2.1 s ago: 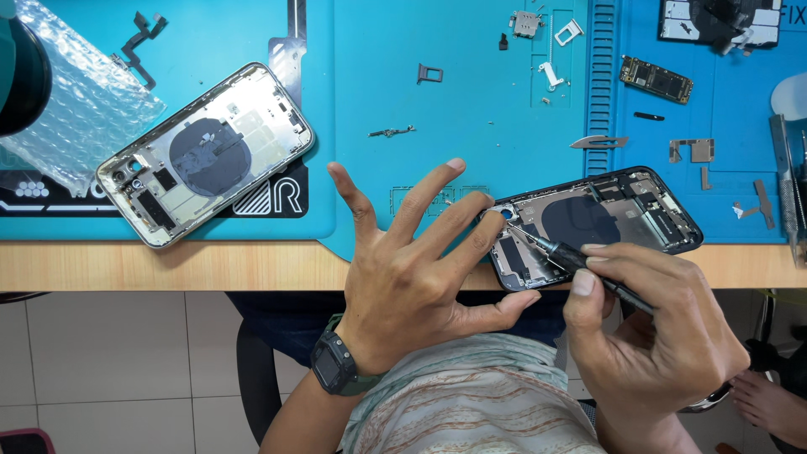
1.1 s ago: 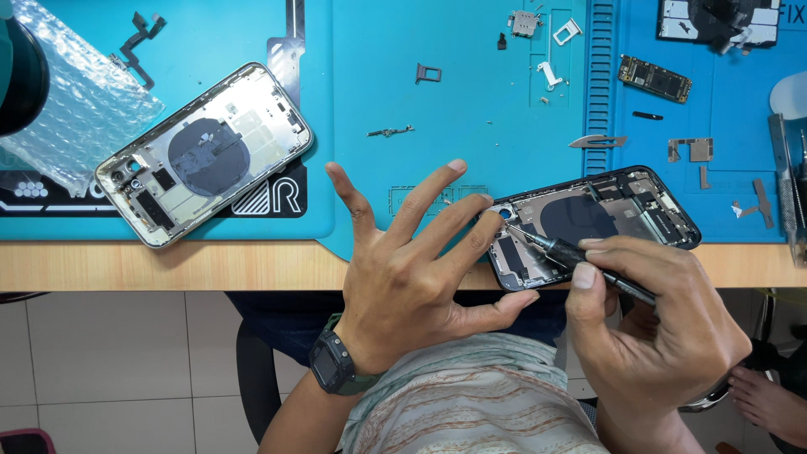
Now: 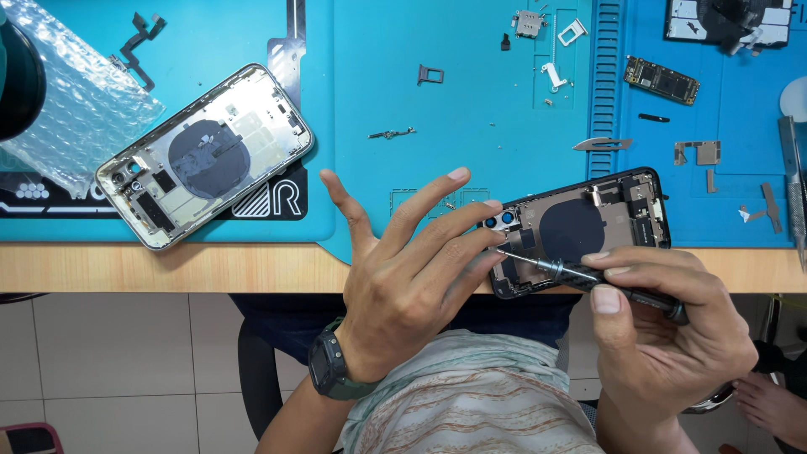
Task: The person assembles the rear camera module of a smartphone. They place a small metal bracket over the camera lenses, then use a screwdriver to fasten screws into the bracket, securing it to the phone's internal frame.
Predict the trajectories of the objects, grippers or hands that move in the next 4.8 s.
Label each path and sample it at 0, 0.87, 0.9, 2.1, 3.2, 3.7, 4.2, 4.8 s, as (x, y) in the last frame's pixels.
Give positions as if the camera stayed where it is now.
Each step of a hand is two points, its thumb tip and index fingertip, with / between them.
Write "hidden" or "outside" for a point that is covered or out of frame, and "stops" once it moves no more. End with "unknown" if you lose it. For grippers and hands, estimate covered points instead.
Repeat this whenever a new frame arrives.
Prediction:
black phone housing: (575, 232) (575, 232) (575, 232) (575, 232) (573, 233) (587, 230) stops
black precision screwdriver: (590, 277) (590, 278) (590, 278) (590, 277) (595, 285) (573, 275) (571, 270) (568, 269)
left hand: (504, 242)/(500, 240) (496, 235)/(496, 248) (496, 236)/(496, 248) (497, 233)/(494, 249) (525, 295)/(498, 243) (538, 306)/(500, 230) stops
right hand: (601, 272)/(617, 272) (596, 273)/(613, 271) (596, 273)/(613, 271) (594, 272)/(608, 271) (599, 295)/(624, 287) (572, 290)/(592, 278) (571, 283)/(587, 275) (566, 283)/(585, 270)

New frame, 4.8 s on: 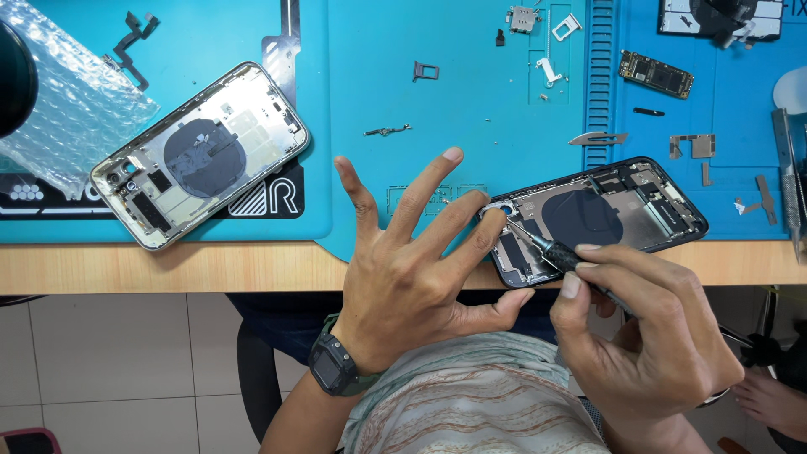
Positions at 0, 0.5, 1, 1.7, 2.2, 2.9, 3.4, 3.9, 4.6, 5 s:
black phone housing: (590, 221) (591, 220) (599, 215) (612, 204) (622, 196) (627, 195) (627, 192) (620, 186) (613, 183) (610, 185)
black precision screwdriver: (567, 262) (549, 259) (544, 263) (551, 267) (544, 262) (542, 267) stops
right hand: (566, 277)/(585, 263) (554, 268)/(561, 260) (540, 273)/(553, 240) (543, 276)/(567, 236) (545, 280)/(555, 241) (545, 278)/(555, 236) (544, 272)/(570, 229) (547, 266)/(550, 237) (541, 273)/(554, 236) (546, 277)/(551, 235)

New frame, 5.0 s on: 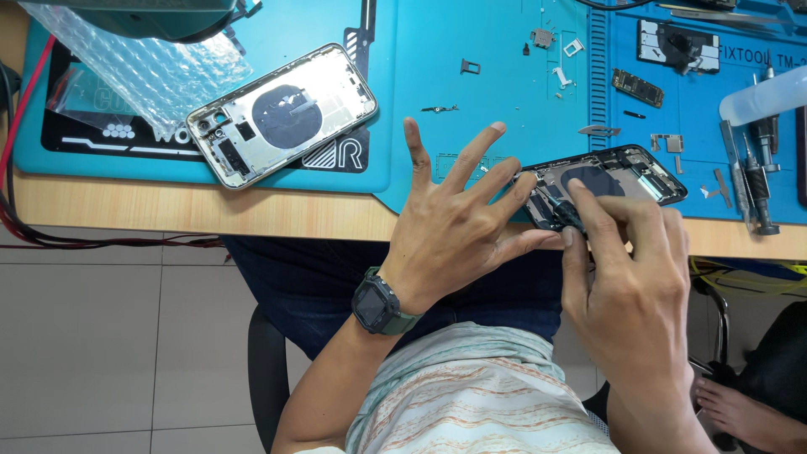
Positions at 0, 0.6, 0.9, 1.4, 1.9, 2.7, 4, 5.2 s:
black precision screwdriver: (565, 214) (567, 217) (573, 217) (698, 209) (709, 168) (682, 173) (676, 164) (676, 164)
small thin metal bracket: (439, 108) (439, 108) (439, 108) (439, 108) (439, 108) (431, 111) (544, 179) (542, 181)
left hand: (556, 238)/(530, 178) (556, 242)/(528, 180) (554, 244)/(528, 179) (557, 248)/(536, 185) (556, 235)/(541, 165) (396, 105)/(427, 47) (537, 170)/(554, 143) (532, 172)/(527, 133)
right hand: (569, 225)/(576, 186) (565, 224)/(572, 188) (573, 221)/(580, 189) (696, 207)/(710, 193) (701, 184)/(721, 170) (676, 195)/(678, 224) (563, 175)/(564, 169) (566, 183)/(568, 174)

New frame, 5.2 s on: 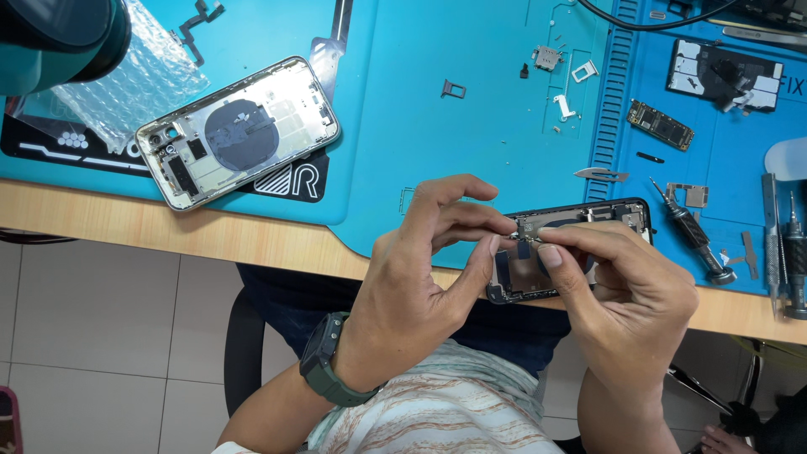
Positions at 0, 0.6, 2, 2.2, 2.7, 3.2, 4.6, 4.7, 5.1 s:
small thin metal bracket: (521, 236) (507, 236) (508, 232) (508, 232) (509, 236) (522, 256) (514, 246) stops
left hand: (492, 241)/(490, 196) (502, 246)/(498, 218) (520, 299)/(494, 222) (519, 298)/(494, 222) (517, 291)/(491, 222) (506, 245)/(522, 233) (496, 252)/(483, 206) (497, 253)/(481, 206) (491, 249)/(470, 198)
right hand: (546, 243)/(551, 233) (528, 239)/(532, 232) (516, 212)/(516, 214) (519, 208)/(520, 217) (516, 219)/(523, 220) (531, 253)/(535, 265) (529, 272)/(535, 238) (527, 266)/(535, 241) (533, 249)/(531, 238)

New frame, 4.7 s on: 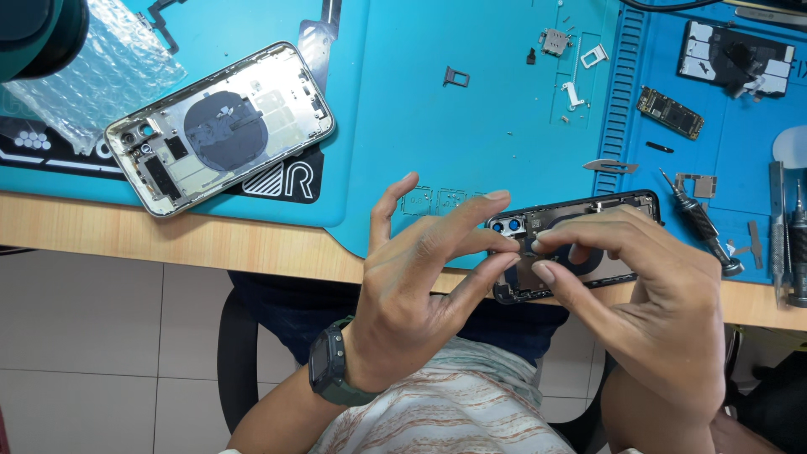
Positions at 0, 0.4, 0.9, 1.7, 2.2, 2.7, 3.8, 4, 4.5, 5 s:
small thin metal bracket: (526, 245) (524, 242) (520, 236) (524, 241) (526, 239) (523, 238) (518, 231) (519, 230) (512, 231) (505, 233)
left hand: (511, 254)/(497, 206) (504, 249)/(484, 196) (502, 240)/(471, 186) (506, 249)/(499, 206) (507, 251)/(493, 193) (509, 247)/(498, 192) (521, 263)/(503, 225) (520, 260)/(503, 222) (519, 256)/(505, 220) (486, 241)/(481, 222)
right hand: (539, 264)/(547, 238) (545, 246)/(542, 235) (539, 237)/(538, 231) (570, 238)/(559, 220) (543, 245)/(544, 220) (534, 240)/(535, 239) (529, 215)/(530, 207) (531, 212)/(528, 207) (529, 199)/(528, 207) (521, 199)/(527, 215)

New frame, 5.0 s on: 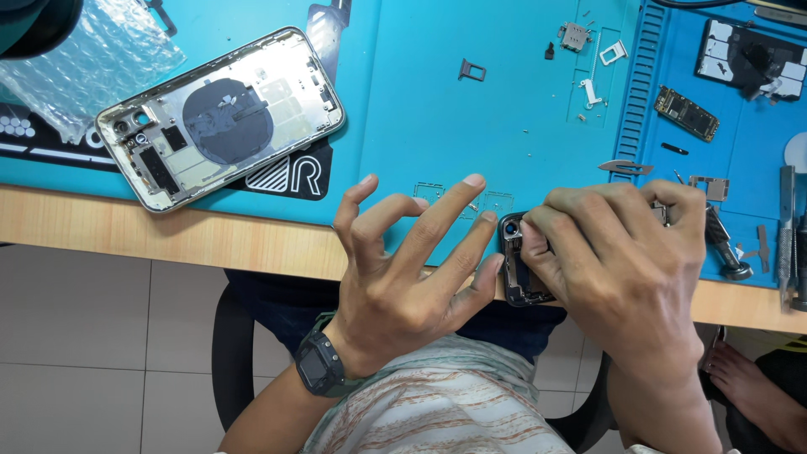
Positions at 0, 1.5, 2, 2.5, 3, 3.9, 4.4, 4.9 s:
small thin metal bracket: (514, 237) (514, 236) (517, 236) hidden hidden (532, 236) (532, 236) hidden
left hand: (497, 247)/(492, 227) (500, 249)/(483, 232) (509, 256)/(492, 234) (515, 254)/(502, 227) (519, 251)/(508, 224) (549, 283)/(515, 225) (562, 308)/(522, 222) (560, 318)/(524, 223)
right hand: (532, 203)/(536, 219) (524, 201)/(543, 219) (532, 198)/(540, 221) (532, 201)/(533, 222) (538, 222)/(529, 215) (589, 217)/(575, 216) (560, 229)/(553, 222) (538, 231)/(536, 218)

